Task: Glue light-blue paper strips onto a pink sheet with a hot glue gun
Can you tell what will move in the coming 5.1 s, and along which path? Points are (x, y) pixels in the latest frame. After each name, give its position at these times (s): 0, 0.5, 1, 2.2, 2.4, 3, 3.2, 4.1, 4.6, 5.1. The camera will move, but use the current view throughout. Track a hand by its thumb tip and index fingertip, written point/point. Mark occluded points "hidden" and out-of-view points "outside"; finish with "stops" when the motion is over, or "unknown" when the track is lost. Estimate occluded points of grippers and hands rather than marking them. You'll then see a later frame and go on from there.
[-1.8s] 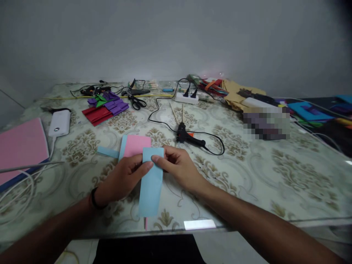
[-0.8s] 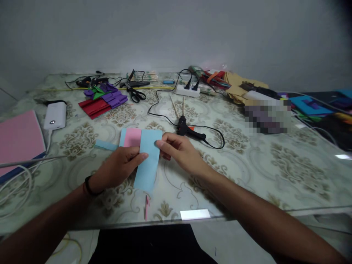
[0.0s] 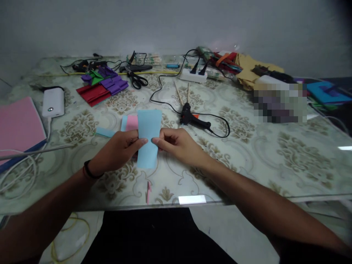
wide light-blue paper piece: (149, 139) (147, 135) (123, 108) (140, 128) (145, 132) (137, 127) (138, 131) (149, 134) (151, 138) (149, 131)
left hand: (147, 141)/(139, 151) (146, 137)/(133, 149) (129, 116)/(126, 124) (141, 131)/(135, 140) (147, 135)/(145, 138) (139, 124)/(137, 127) (139, 129)/(136, 131) (142, 130)/(143, 145) (144, 134)/(141, 129) (138, 130)/(136, 128)
right hand: (152, 138)/(162, 148) (149, 141)/(162, 153) (116, 232)/(105, 221) (186, 239)/(176, 226) unknown

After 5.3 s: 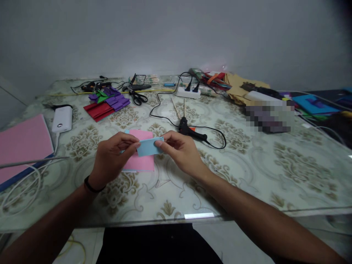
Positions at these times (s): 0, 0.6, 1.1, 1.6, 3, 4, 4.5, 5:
wide light-blue paper piece: (150, 147) (150, 150) (144, 158) (142, 155) (140, 165) (143, 146) (147, 142) (136, 146)
narrow light-blue paper strip: (107, 145) (107, 145) (107, 145) (107, 145) (107, 145) (115, 143) (134, 146) hidden
left hand: (141, 144)/(138, 142) (145, 148)/(145, 147) (139, 157)/(140, 160) (135, 152)/(135, 156) (135, 160)/(139, 165) (116, 142)/(118, 142) (133, 152)/(138, 142) (127, 152)/(133, 138)
right hand: (154, 142)/(159, 146) (155, 142)/(158, 147) (149, 148)/(152, 154) (150, 148)/(151, 154) (141, 159)/(143, 164) (146, 153)/(144, 154) (147, 149)/(147, 146) (140, 150)/(133, 148)

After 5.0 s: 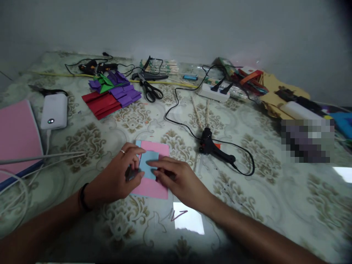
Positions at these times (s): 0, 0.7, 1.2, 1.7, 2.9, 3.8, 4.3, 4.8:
left hand: (137, 170)/(146, 156) (140, 171)/(147, 159) (141, 170)/(147, 166) (141, 173)/(146, 157) (139, 166)/(146, 166) (150, 171)/(148, 162) (150, 174)/(150, 167) (147, 168)/(145, 176)
right hand: (155, 172)/(145, 169) (155, 173)/(152, 158) (153, 174)/(153, 165) (151, 176)/(151, 161) (160, 164)/(158, 168) (156, 172)/(148, 164) (156, 174)/(152, 164) (158, 165)/(161, 171)

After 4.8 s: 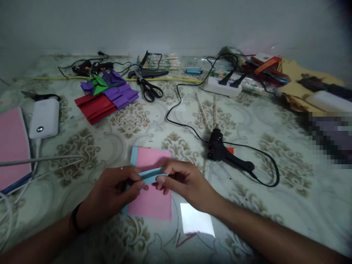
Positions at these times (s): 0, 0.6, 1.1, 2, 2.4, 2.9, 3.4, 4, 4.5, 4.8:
wide light-blue paper piece: (151, 176) (149, 175) (153, 176) (151, 179) (154, 178) (154, 177) (152, 184) (151, 184) (149, 180) (148, 180)
left hand: (144, 182)/(142, 191) (143, 176)/(147, 167) (142, 178)/(151, 172) (142, 181)/(150, 176) (141, 182)/(149, 182) (149, 184)/(150, 185) (150, 187)/(147, 197) (150, 189)/(147, 199) (147, 187)/(142, 201) (147, 184)/(137, 198)
right hand: (155, 182)/(160, 187) (158, 171)/(161, 173) (158, 177)/(157, 170) (158, 175)/(161, 173) (154, 177)/(154, 182) (151, 186)/(151, 182) (152, 183)/(153, 191) (156, 175)/(151, 182) (146, 187)/(153, 189) (154, 180)/(155, 189)

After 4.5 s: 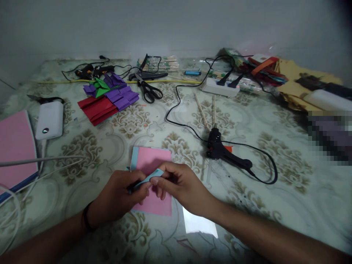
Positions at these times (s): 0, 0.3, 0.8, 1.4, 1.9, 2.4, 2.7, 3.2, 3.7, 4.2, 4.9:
wide light-blue paper piece: (150, 177) (149, 177) (151, 181) (152, 183) (152, 177) (154, 180) (152, 187) (150, 190) (151, 186) (144, 176) (149, 175)
narrow light-blue paper strip: hidden hidden hidden hidden hidden hidden hidden (116, 170) hidden hidden (137, 182)
left hand: (148, 184)/(143, 197) (148, 181)/(139, 195) (150, 184)/(150, 199) (150, 184)/(140, 198) (151, 185)/(151, 194) unknown
right hand: (147, 183)/(154, 186) (154, 176)/(155, 186) (156, 171)/(155, 181) (152, 175)/(155, 185) (149, 178)/(154, 181) (157, 167)/(159, 183) (153, 175)/(162, 188) (148, 189)/(163, 194) (151, 182)/(158, 186) (145, 173)/(146, 169) (148, 185)/(144, 167)

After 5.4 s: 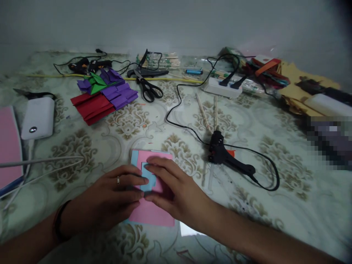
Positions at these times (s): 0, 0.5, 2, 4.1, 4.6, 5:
wide light-blue paper piece: (148, 177) (148, 180) (149, 181) (145, 184) (148, 185) (156, 180)
narrow light-blue paper strip: hidden hidden hidden (135, 179) (135, 187) (139, 184)
black hot glue gun: (226, 156) (226, 156) (226, 156) (226, 156) (223, 154) (208, 150)
left hand: (134, 199)/(144, 204) (140, 187)/(147, 180) (139, 187)/(146, 180) (138, 192)/(145, 190) (136, 190)/(152, 187) (143, 185)/(154, 185)
right hand: (146, 199)/(142, 168) (141, 200)/(144, 171) (146, 192)/(146, 176) (237, 163)/(233, 156) (228, 163)/(227, 157) (197, 161)/(193, 163)

